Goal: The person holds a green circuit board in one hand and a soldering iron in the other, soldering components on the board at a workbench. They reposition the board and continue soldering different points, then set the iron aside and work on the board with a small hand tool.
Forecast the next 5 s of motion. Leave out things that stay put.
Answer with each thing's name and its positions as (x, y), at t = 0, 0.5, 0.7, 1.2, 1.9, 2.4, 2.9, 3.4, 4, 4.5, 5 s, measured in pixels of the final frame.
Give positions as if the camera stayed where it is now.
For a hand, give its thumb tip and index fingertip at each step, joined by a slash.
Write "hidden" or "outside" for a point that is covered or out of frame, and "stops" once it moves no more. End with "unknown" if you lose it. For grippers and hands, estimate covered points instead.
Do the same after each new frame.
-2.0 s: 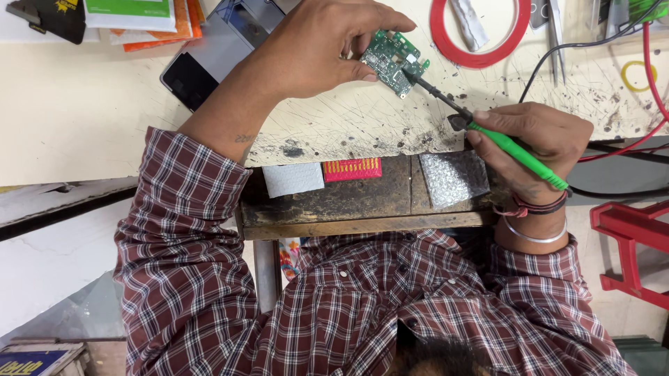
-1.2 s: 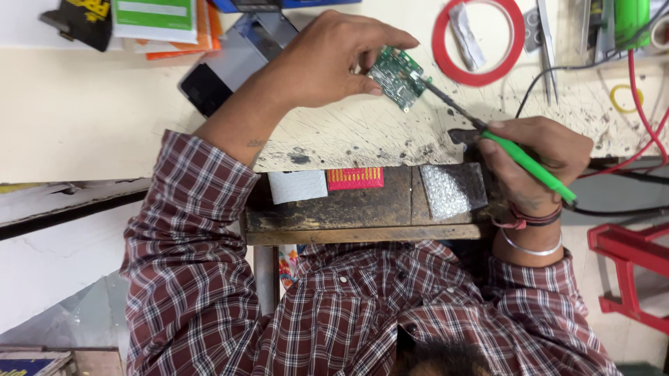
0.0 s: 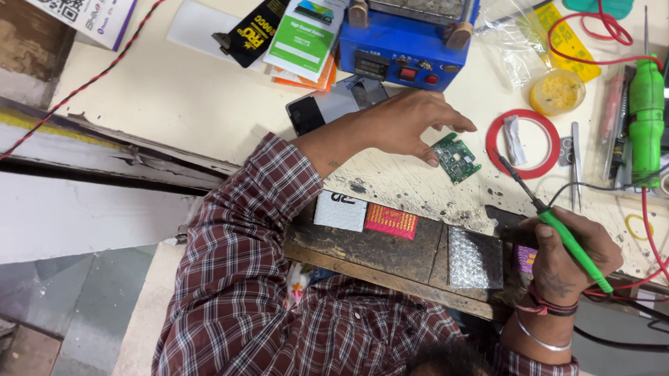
green circuit board: (456, 158) (453, 160) (448, 164) (439, 174) (445, 168) (449, 158) stops
green-handled soldering iron: (550, 219) (547, 216) (543, 224) (529, 241) (519, 238) (517, 226) (519, 219) (508, 226) (514, 226) (516, 222) (517, 218)
left hand: (433, 169)/(475, 127) (430, 166)/(470, 127) (427, 170)/(468, 130) (420, 178)/(446, 145) (426, 170)/(426, 148) (429, 161)/(425, 143) (429, 157)/(426, 139) (427, 161)/(428, 141) (427, 161)/(444, 134) (429, 160)/(449, 130) (431, 157)/(451, 126)
right hand: (546, 222)/(551, 220) (548, 229)/(551, 216) (538, 226)/(550, 222) (529, 248)/(538, 235) (520, 234)/(526, 230) (515, 220)/(523, 217) (516, 216)/(524, 213) (503, 220)/(514, 217) (515, 222)/(523, 219) (516, 218)/(523, 214) (517, 214)/(525, 211)

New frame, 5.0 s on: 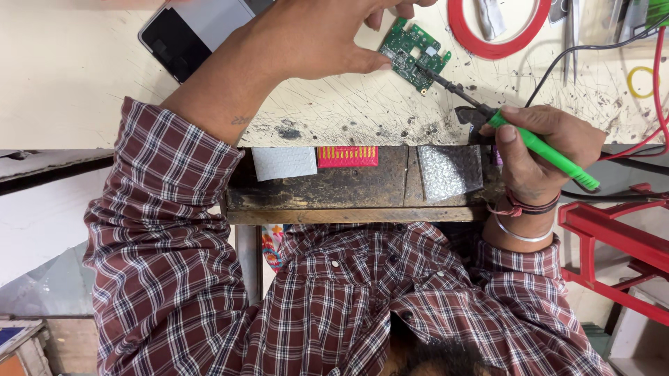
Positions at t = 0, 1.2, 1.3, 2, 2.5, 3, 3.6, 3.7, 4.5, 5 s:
green-handled soldering iron: (506, 124) (510, 118) (507, 119) (507, 117) (509, 116) (509, 116) (504, 118) (502, 119) (496, 129) (489, 135)
left hand: (390, 63)/(410, 9) (393, 58)/(425, 2) (394, 58)/(425, 2) (393, 57)/outside (394, 55)/outside (395, 55)/outside (394, 56)/(425, 3) (394, 57)/(425, 3) (394, 61)/(416, 14) (393, 65)/(417, 18)
right hand: (507, 122)/(514, 112) (509, 113)/(516, 107) (509, 113)/(515, 107) (512, 111)/(516, 106) (512, 108)/(517, 104) (510, 110)/(515, 104) (504, 112)/(511, 104) (503, 112)/(511, 105) (489, 122)/(503, 116) (482, 129)/(493, 122)

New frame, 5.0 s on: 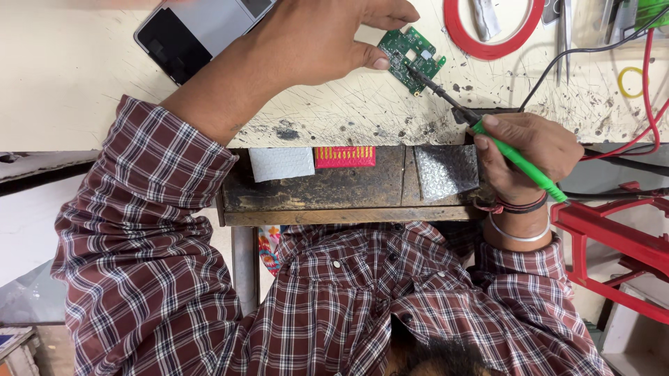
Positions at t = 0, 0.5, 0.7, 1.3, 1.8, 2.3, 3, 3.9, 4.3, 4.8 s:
green-handled soldering iron: (485, 132) (480, 136) (478, 137) (472, 140) (465, 142) (461, 138) (471, 138) (464, 141) (469, 139) (474, 137)
left hand: (386, 61)/(410, 11) (385, 61)/(411, 15) (385, 62)/(410, 17) (384, 61)/(410, 18) (385, 62)/(409, 16) (387, 65)/(409, 13) (387, 63)/(410, 9) (387, 62)/(410, 11) (390, 68)/(407, 16) (389, 81)/(406, 23)
right hand: (478, 126)/(489, 118) (472, 134)/(483, 126) (468, 136)/(479, 128) (461, 137)/(477, 134) (457, 139)/(473, 135) (457, 133)/(466, 135) (471, 133)/(479, 129) (458, 139)/(469, 135) (466, 136)/(478, 131) (474, 134)/(485, 127)

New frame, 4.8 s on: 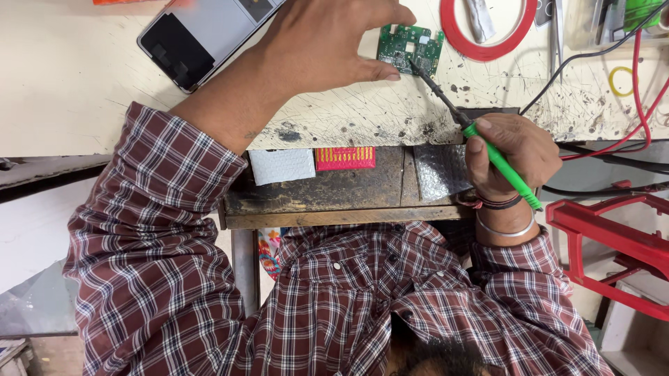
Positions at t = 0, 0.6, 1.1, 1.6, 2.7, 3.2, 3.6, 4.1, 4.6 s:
green circuit board: (410, 49) (411, 48) (410, 47) (411, 44) (409, 40) (412, 38) stops
green-handled soldering iron: (473, 133) (471, 131) (463, 134) (455, 133) (446, 132) (456, 130) (460, 130) (450, 130) (445, 128)
right hand: (473, 130)/(483, 123) (471, 127)/(481, 120) (463, 130)/(472, 126) (455, 131)/(463, 127) (442, 132)/(448, 127) (459, 130)/(467, 126) (462, 125)/(476, 125) (453, 127)/(459, 125) (446, 127)/(451, 123)

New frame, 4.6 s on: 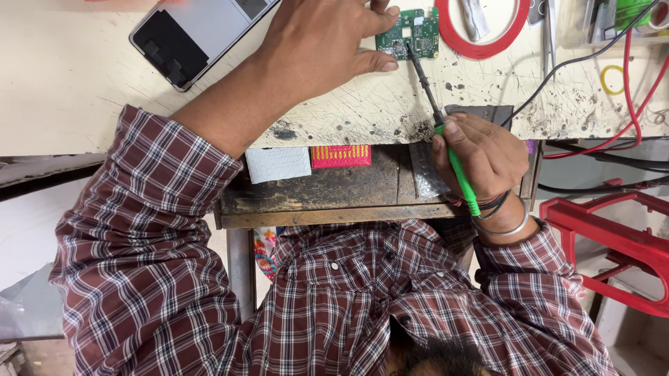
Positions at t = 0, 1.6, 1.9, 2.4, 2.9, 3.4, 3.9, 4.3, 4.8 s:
green circuit board: (408, 34) (409, 39) (409, 39) (407, 38) (408, 38) (412, 41) (419, 42) (402, 51) (399, 61)
green-handled soldering iron: (441, 128) (451, 134) (450, 134) (450, 131) (463, 129) (477, 138) (481, 140) (501, 135) (512, 119)
left hand: (391, 72)/(388, 22) (391, 69)/(390, 12) (392, 70)/(396, 12) (389, 74)/(393, 12) (391, 71)/(392, 16) (391, 68)/(401, 12) (387, 48)/outside (388, 32)/(403, 10) (394, 32)/(416, 1)
right hand: (442, 127)/(447, 124) (456, 129)/(464, 127) (453, 130)/(462, 129) (448, 129)/(461, 127) (459, 128)/(478, 121) (483, 134)/(493, 130) (487, 136)/(496, 130) (507, 139)/(516, 127) (517, 125)/(537, 111)

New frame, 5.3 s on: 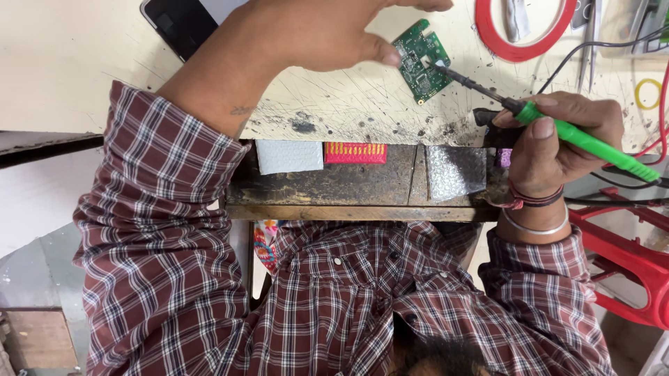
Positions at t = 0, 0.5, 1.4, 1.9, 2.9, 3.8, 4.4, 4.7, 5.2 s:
green-handled soldering iron: (541, 120) (530, 122) (528, 120) (529, 119) (523, 125) (523, 123) (524, 122) (524, 121) (529, 119)
left hand: (403, 61)/outside (405, 70)/(444, 15) (406, 68)/(444, 15) (407, 67)/(447, 13) (396, 72)/(441, 19) (394, 74)/(439, 21) (395, 70)/(439, 18) stops
right hand: (547, 117)/(559, 105) (526, 117)/(541, 106) (531, 114)/(540, 105) (531, 114)/(540, 105) (519, 118)/(527, 107) (517, 113)/(522, 106) (519, 111)/(524, 105) (517, 110)/(523, 107) (525, 110)/(532, 102)

